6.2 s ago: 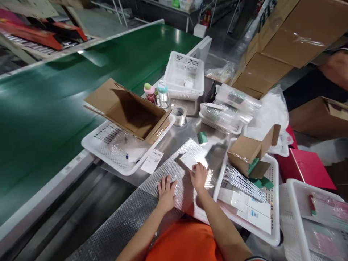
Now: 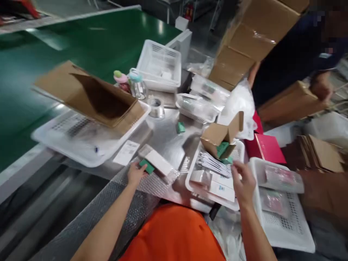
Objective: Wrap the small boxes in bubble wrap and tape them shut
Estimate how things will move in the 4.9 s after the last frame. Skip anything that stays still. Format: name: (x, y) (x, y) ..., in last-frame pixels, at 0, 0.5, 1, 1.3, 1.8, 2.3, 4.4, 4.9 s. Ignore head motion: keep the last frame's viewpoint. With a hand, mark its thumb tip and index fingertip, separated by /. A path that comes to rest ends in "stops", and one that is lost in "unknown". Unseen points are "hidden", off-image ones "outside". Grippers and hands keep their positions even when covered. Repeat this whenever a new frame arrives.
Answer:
long white box: (159, 162) (159, 162) (159, 162) (159, 162) (159, 162) (159, 162) (157, 159) (150, 160)
small green box: (146, 166) (149, 167) (148, 163) (152, 161) (151, 162) (151, 161) (148, 163) (143, 166)
slim green and white box: hidden hidden (244, 158) (168, 169) (158, 175) (159, 172) (161, 173) hidden
left hand: (147, 164)/(142, 161) (145, 168)/(143, 166) (155, 170)/(143, 155) (155, 169)/(145, 155) (148, 172)/(146, 154) (153, 168)/(145, 155) (151, 164)/(150, 166) (145, 163)/(148, 167)
right hand: (230, 167)/(229, 164) (221, 149)/(220, 148) (246, 162)/(246, 157) (177, 174)/(176, 169) (164, 179)/(163, 175) (163, 179)/(164, 179) (162, 164)/(162, 157) (158, 169)/(157, 163)

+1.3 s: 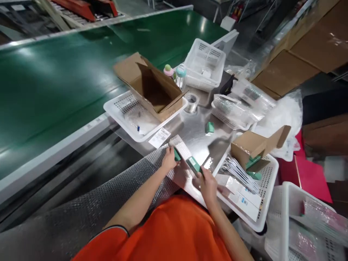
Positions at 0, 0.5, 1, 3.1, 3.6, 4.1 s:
long white box: (184, 152) (184, 152) (184, 152) (183, 153) (177, 153) (171, 154)
small green box: (177, 154) (175, 155) (176, 154) (173, 155) (169, 156) hidden
slim green and white box: (194, 166) (180, 168) (181, 166) (183, 167) hidden hidden
left hand: (178, 162)/(173, 147) (172, 163)/(173, 146) (177, 161)/(172, 147) (176, 157)/(174, 158) (172, 154)/(173, 159) unknown
right hand: (203, 173)/(202, 168) (185, 174)/(184, 170) (183, 173)/(184, 174) (186, 159)/(187, 153) (182, 163)/(182, 158) (175, 167)/(175, 161)

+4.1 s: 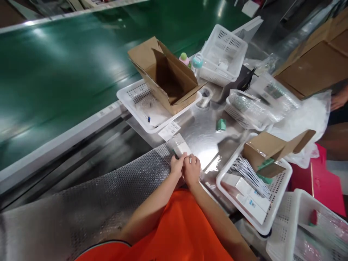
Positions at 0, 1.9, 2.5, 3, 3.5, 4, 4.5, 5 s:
long white box: (182, 149) (192, 152) (174, 157) (196, 146) (202, 144) (200, 146) (206, 152) (206, 152)
small green box: hidden (193, 146) (167, 158) (188, 147) (194, 145) (191, 147) (191, 150) (191, 150)
slim green and white box: hidden (199, 157) hidden hidden hidden hidden (209, 169) (209, 169)
bubble wrap sheet: (159, 168) (169, 165) (154, 172) (167, 164) (170, 160) (169, 161) (183, 162) (183, 162)
right hand: (186, 162)/(186, 156) (194, 156)/(197, 148) (171, 170)/(169, 157) (191, 155)/(190, 145) (197, 154)/(197, 143) (195, 156)/(194, 146) (232, 186)/(236, 174) (234, 216)/(237, 219)

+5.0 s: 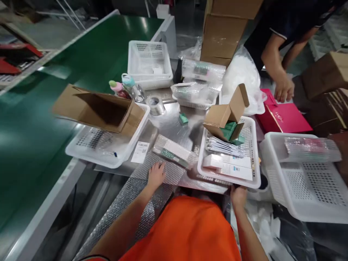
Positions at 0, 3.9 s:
long white box: (175, 149) (166, 153)
small green box: (167, 154) (153, 163)
slim green and white box: (182, 162) (172, 153)
bubble wrap sheet: (163, 170) (165, 157)
left hand: (163, 171)/(163, 163) (168, 159)/(172, 150)
right hand: (232, 185)/(237, 185) (192, 183)/(194, 182)

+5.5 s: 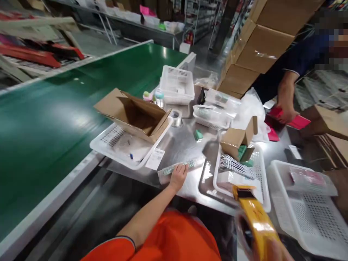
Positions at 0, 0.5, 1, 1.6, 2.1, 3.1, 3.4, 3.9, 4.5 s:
long white box: (181, 167) (170, 172) (180, 165) (182, 163) (183, 163) (184, 165) (185, 166) (185, 166) (185, 172)
slim green and white box: (189, 165) hidden hidden (187, 165) (187, 165) (189, 165) (189, 166) (188, 168) (189, 175)
bubble wrap sheet: (181, 170) (170, 173) (179, 168) (182, 166) (182, 165) (182, 167) (183, 168) (183, 168) (184, 175)
yellow tape dispenser: hidden hidden (192, 172) (196, 183) (203, 183) (155, 167) (158, 177) (169, 196) (169, 211)
left hand: (184, 170)/(188, 165) (180, 167)/(183, 165) (178, 169)/(178, 163) (181, 171)/(182, 161) (177, 175)/(178, 160) (167, 174)/(167, 177) (166, 178)/(169, 174) (168, 177)/(168, 174) (166, 179)/(169, 177)

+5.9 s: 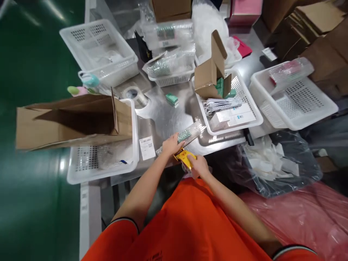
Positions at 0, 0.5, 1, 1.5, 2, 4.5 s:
long white box: (182, 136) (181, 135) (181, 137) (258, 101) (305, 101) (138, 124)
small green box: hidden hidden (166, 132) (236, 94) (278, 93) (131, 130)
slim green and white box: (184, 135) (184, 134) (208, 127) (253, 115) (292, 115) (146, 131)
bubble wrap sheet: (182, 138) (180, 138) (178, 137) (253, 103) (296, 103) (139, 127)
yellow tape dispenser: hidden (238, 158) (299, 107) outside outside hidden
small white box: hidden hidden hidden hidden (245, 108) (162, 161)
left hand: (184, 141)/(178, 134) (179, 147)/(176, 130) (176, 144)/(172, 140) (254, 112)/(228, 109) (277, 107)/(252, 110) unknown

